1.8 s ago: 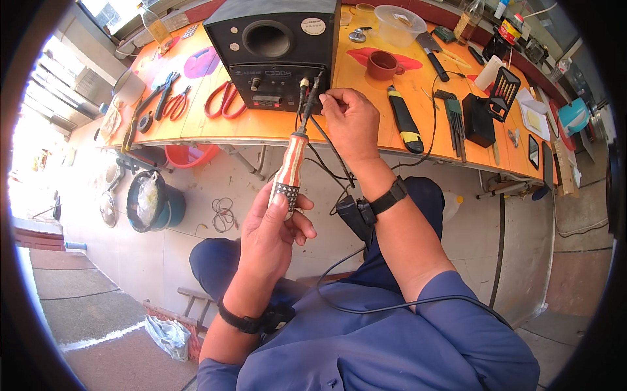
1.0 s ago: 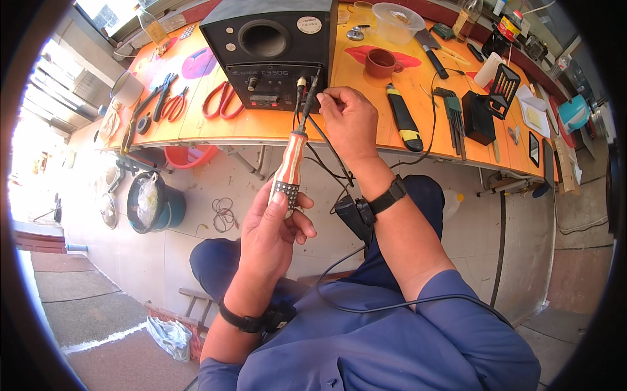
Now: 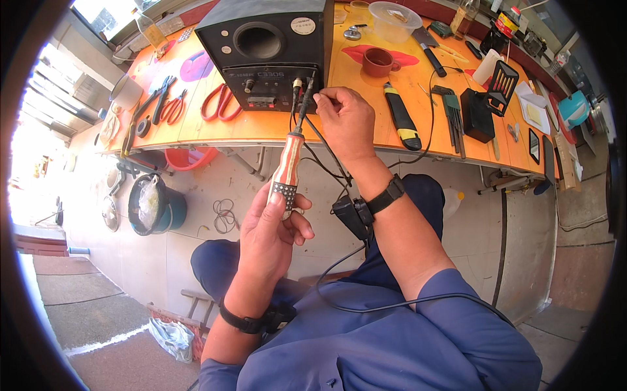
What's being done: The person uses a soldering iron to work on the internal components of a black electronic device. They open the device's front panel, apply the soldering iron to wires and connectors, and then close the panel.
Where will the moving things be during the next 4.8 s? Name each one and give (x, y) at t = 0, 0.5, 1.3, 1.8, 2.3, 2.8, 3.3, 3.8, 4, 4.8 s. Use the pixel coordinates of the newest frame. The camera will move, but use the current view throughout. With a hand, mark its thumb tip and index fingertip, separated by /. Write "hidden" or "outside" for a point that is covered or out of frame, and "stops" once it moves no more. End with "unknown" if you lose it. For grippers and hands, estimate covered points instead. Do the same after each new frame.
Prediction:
screwdriver with stars-and-stripes handle: (292, 151) (292, 150) (294, 145) (297, 145) (297, 145) (297, 144) (299, 142) (310, 142) stops
left hand: (272, 192)/(290, 179) (272, 191)/(290, 178) (276, 188)/(293, 171) (276, 190)/(297, 175) (276, 190)/(298, 176) (276, 190)/(297, 175) (293, 187)/(296, 170) (301, 192)/(302, 169) (315, 190)/(299, 170) (304, 189)/(298, 170)

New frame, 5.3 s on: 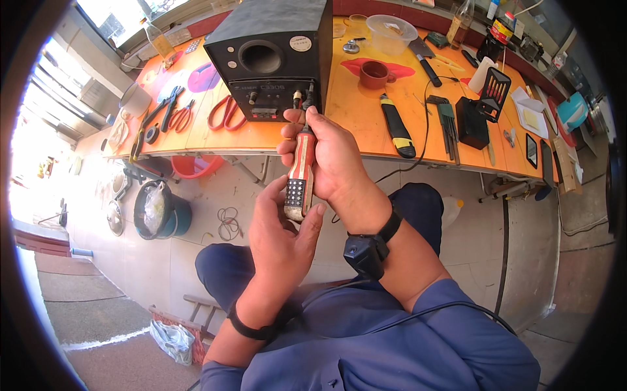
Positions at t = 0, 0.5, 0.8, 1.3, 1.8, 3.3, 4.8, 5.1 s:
left hand: (306, 201)/(288, 178) (301, 200)/(296, 185) (305, 201)/(301, 186) (303, 197)/(291, 182) (303, 199)/(306, 188) (314, 196)/(294, 172) (290, 164)/(303, 155) (309, 164)/(311, 152)
right hand: (314, 109)/(290, 116) (313, 105)/(286, 113) (314, 105)/(288, 112) (316, 105)/(290, 114) (315, 104)/(288, 113) (320, 118)/(292, 128) (304, 39)/(303, 16) (303, 38)/(302, 15)

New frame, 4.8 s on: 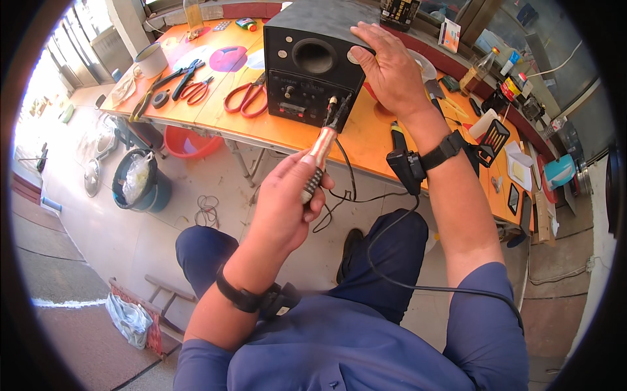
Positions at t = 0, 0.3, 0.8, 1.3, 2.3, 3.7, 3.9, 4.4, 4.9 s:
screwdriver with stars-and-stripes handle: (324, 143) (332, 145) (330, 146) (329, 138) (330, 144) (314, 170) (275, 200) (224, 151) (252, 87)
left hand: (311, 162)/(320, 157) (327, 166)/(327, 156) (325, 161)/(321, 150) (315, 158)/(310, 139) (311, 152)/(335, 148) (313, 194)/(303, 173) (274, 221)/(267, 202) (244, 177)/(226, 160) (265, 111)/(245, 95)

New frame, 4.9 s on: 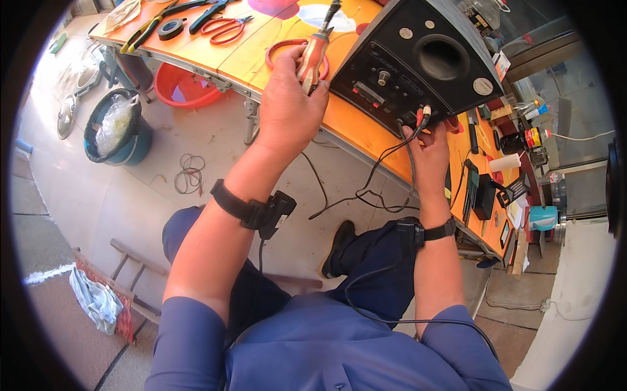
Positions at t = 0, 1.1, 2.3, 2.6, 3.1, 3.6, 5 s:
screwdriver with stars-and-stripes handle: (317, 47) (232, 44) (166, 62) (158, 65) (158, 65) (142, 69) (144, 68)
left hand: (326, 83)/(303, 53) (256, 75)/(229, 57) (196, 87)/(173, 73) (188, 91)/(166, 76) (186, 91)/(165, 77) (169, 90)/(150, 79) (176, 106)/(153, 85)
right hand: (404, 127)/(425, 109) (403, 128)/(421, 109) (434, 132)/(437, 120) (421, 104)/(419, 97) (273, 25)/(280, 22) (265, 27)/(270, 27) (236, 85)/(240, 80)

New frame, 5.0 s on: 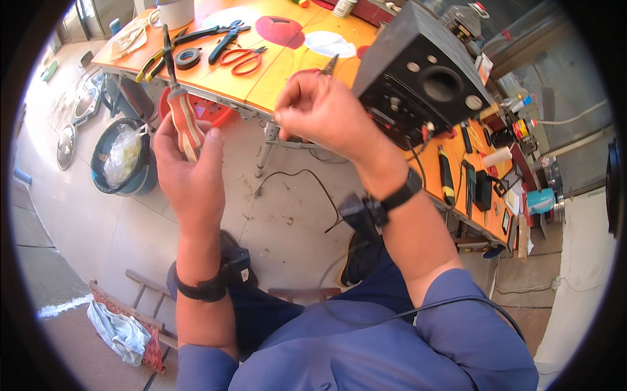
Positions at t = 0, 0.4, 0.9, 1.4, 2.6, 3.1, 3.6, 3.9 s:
screwdriver with stars-and-stripes handle: (178, 99) (305, 239) (330, 240) (330, 240) (321, 186) (328, 167) (333, 161) (335, 156)
left hand: (216, 137)/(187, 116) (306, 272)/(300, 237) (326, 274)/(317, 243) (327, 272)/(315, 241) (321, 217)/(315, 198) (336, 192)/(328, 178) (339, 183)/(333, 173) (341, 180)/(336, 169)
right hand: (275, 117)/(276, 112) (349, 186)/(345, 180) (376, 181)/(372, 180) (376, 181)/(366, 178) (350, 129)/(342, 132) (350, 114)/(346, 118) (350, 110)/(346, 115) (351, 110)/(348, 114)

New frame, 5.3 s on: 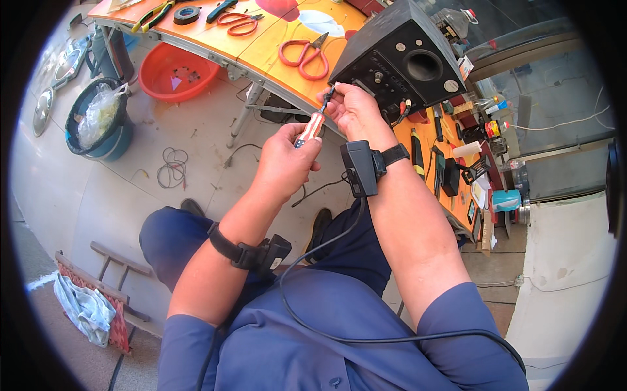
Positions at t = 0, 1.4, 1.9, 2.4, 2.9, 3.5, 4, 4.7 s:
left hand: (319, 139)/(312, 132) (319, 138)/(312, 130) (304, 138)/(309, 142) (309, 147)/(297, 144) (299, 149)/(294, 150) (297, 147)/(295, 150) (310, 153)/(293, 138) (302, 148)/(293, 145)
right hand: (337, 83)/(334, 86) (331, 102)/(327, 108) (323, 107)/(317, 113) (321, 103)/(310, 106) (321, 103)/(306, 105) stops

